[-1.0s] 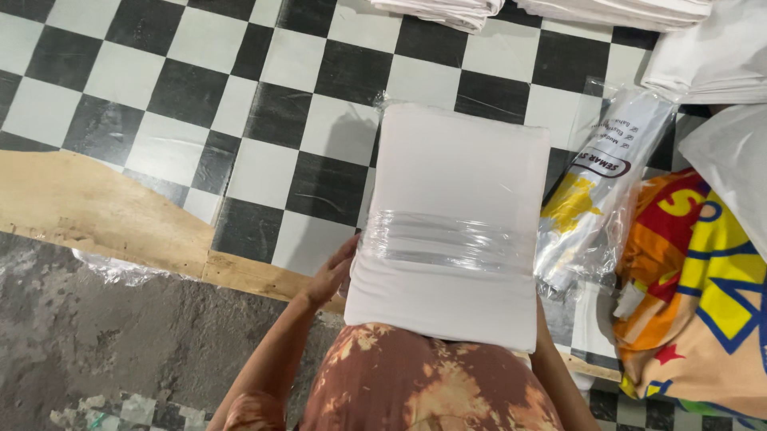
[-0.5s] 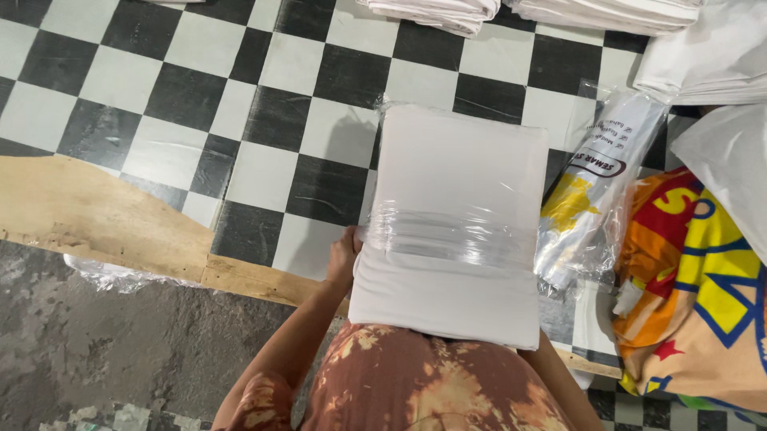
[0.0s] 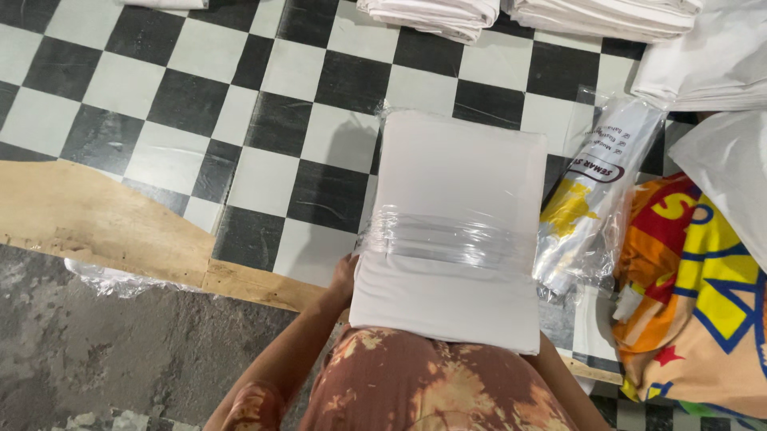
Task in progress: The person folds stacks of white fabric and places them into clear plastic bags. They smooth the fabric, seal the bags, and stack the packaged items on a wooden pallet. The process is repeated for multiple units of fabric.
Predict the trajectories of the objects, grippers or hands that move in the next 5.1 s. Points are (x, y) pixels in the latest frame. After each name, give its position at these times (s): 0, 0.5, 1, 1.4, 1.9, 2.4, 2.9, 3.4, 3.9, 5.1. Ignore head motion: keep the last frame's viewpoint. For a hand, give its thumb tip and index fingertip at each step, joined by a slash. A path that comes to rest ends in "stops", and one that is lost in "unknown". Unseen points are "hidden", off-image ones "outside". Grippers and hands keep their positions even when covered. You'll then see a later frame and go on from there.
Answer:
stack of folded white fabric: (453, 230) (455, 227) (458, 233) (458, 233) (454, 227) (452, 215) (446, 127) (455, 127) (457, 130) (412, 149)
clear plastic bag: (457, 195) (458, 193) (459, 218) (460, 217) (456, 212) (453, 201) (446, 133) (452, 143) (454, 149) (417, 165)
left hand: (362, 259)/(365, 255) (352, 243)/(352, 224) (353, 293)/(354, 287) (362, 272)/(355, 244) (355, 260)/(360, 256) (359, 286)/(362, 287) (358, 233)/(367, 227) (338, 214)/(337, 196) (429, 207)/(409, 164) (388, 247)/(360, 213)
right hand: (493, 301)/(494, 294) (533, 270)/(544, 257) (534, 312)/(543, 316) (524, 305)/(517, 292) (502, 334)/(496, 328) (499, 328)/(495, 324) (505, 244)/(500, 239) (591, 214)/(582, 204) (489, 184)/(518, 150) (530, 249)/(512, 254)

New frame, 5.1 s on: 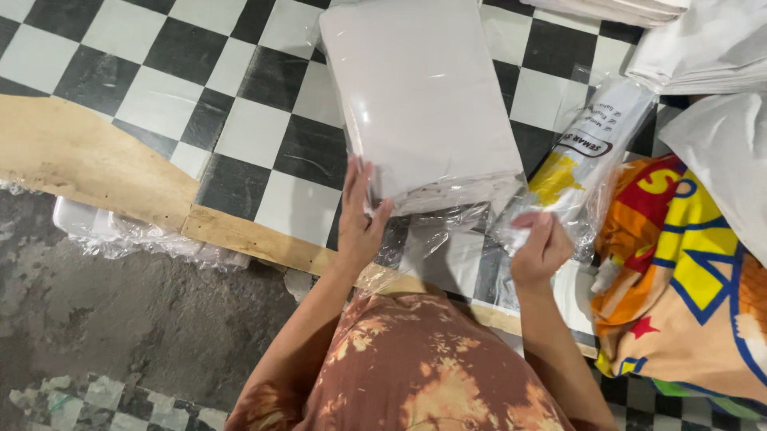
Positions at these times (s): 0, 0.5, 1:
stack of folded white fabric: (422, 105) (445, 109) (445, 109)
clear plastic bag: (425, 122) (442, 131) (455, 133)
left hand: (392, 204)/(365, 169) (450, 317)/(459, 316) (461, 261)/(474, 220)
right hand: (532, 212)/(514, 219) (517, 207)/(476, 195) (497, 233)/(487, 226)

